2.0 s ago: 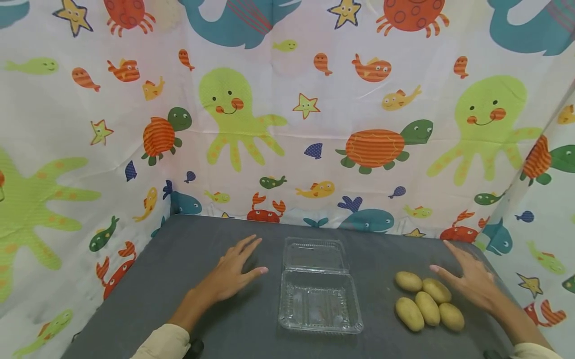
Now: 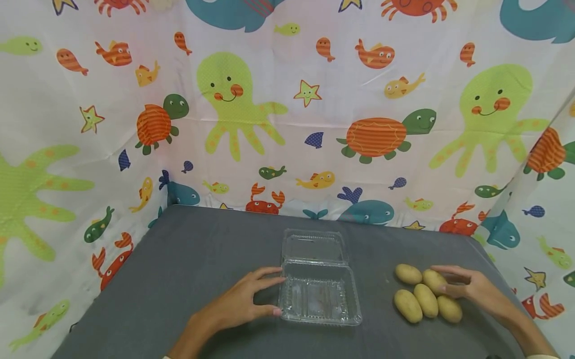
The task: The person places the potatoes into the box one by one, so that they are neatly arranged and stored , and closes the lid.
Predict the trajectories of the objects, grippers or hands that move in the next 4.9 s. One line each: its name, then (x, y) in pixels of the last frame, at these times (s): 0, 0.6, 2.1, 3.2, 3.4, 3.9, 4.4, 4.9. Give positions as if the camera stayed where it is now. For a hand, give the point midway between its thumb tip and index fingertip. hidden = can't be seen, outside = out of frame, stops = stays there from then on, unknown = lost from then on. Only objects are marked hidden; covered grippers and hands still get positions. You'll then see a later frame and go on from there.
yellow potato: (435, 281) (433, 278) (434, 279) (434, 274) (431, 272) (420, 269) (406, 267) (399, 265)
right hand: (433, 274) (432, 272) (427, 273) (430, 268) (428, 267) (417, 263) (405, 262) (396, 260)

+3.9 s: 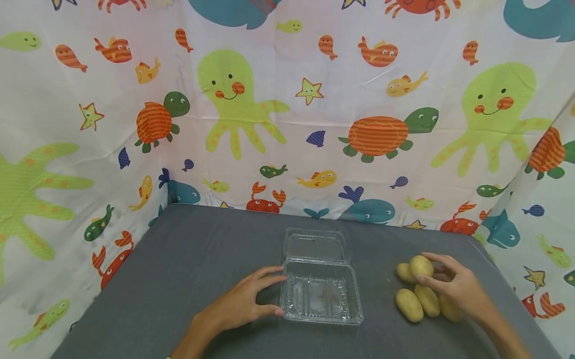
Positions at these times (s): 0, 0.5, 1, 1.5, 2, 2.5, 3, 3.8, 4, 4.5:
yellow potato: (421, 268) (408, 267) (400, 265) (391, 263) (383, 261) (374, 261) (364, 262) (349, 270) (346, 271) (338, 275)
right hand: (418, 262) (406, 261) (398, 260) (390, 258) (382, 258) (374, 258) (364, 260) (350, 267) (347, 268) (338, 272)

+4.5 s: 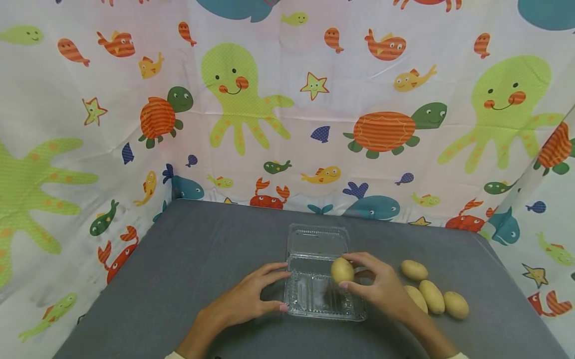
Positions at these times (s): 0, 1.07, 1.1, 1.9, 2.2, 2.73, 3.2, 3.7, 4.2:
yellow potato: (342, 271) (328, 274) (328, 274) (319, 275) (316, 274) (312, 276) (308, 279) (306, 281) (304, 282)
right hand: (343, 268) (328, 271) (327, 271) (318, 271) (315, 271) (311, 272) (307, 274) (304, 277) (302, 279)

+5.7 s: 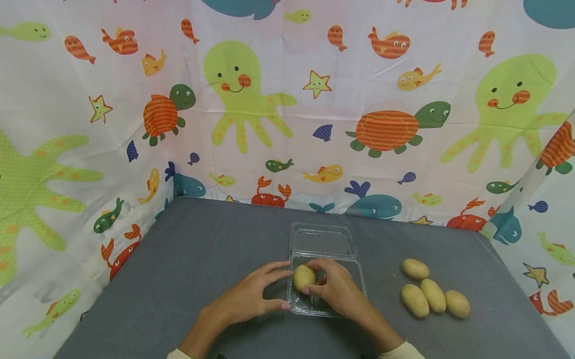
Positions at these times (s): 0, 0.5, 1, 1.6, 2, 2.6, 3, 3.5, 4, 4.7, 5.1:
right hand: (305, 276) (306, 274) (306, 276) (313, 271) (321, 262) (337, 255) (348, 251) (369, 248) (390, 247) (411, 248) (416, 250)

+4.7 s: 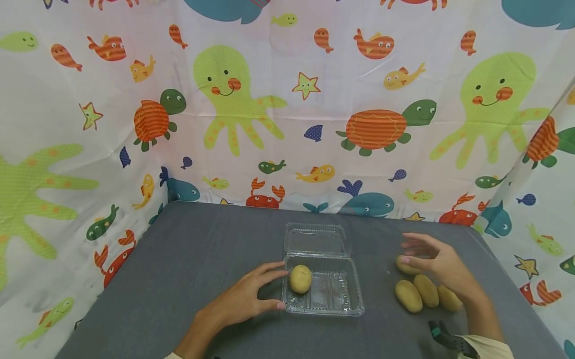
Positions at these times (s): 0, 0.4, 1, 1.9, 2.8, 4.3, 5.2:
yellow potato: (408, 265) (408, 265) (408, 265) (406, 262) (406, 261) (407, 262) (405, 251)
right hand: (402, 244) (408, 246) (413, 250) (411, 255) (407, 256) (404, 258) (401, 246)

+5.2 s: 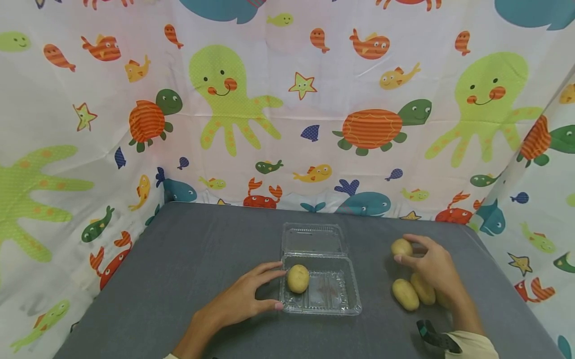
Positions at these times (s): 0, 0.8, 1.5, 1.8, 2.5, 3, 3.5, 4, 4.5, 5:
yellow potato: (402, 249) (394, 242) (378, 244) (373, 246) (357, 254) (341, 262) (331, 267) (324, 273) (320, 276) (318, 278)
right hand: (398, 245) (391, 237) (377, 241) (371, 243) (355, 252) (339, 261) (329, 266) (323, 271) (319, 274) (318, 276)

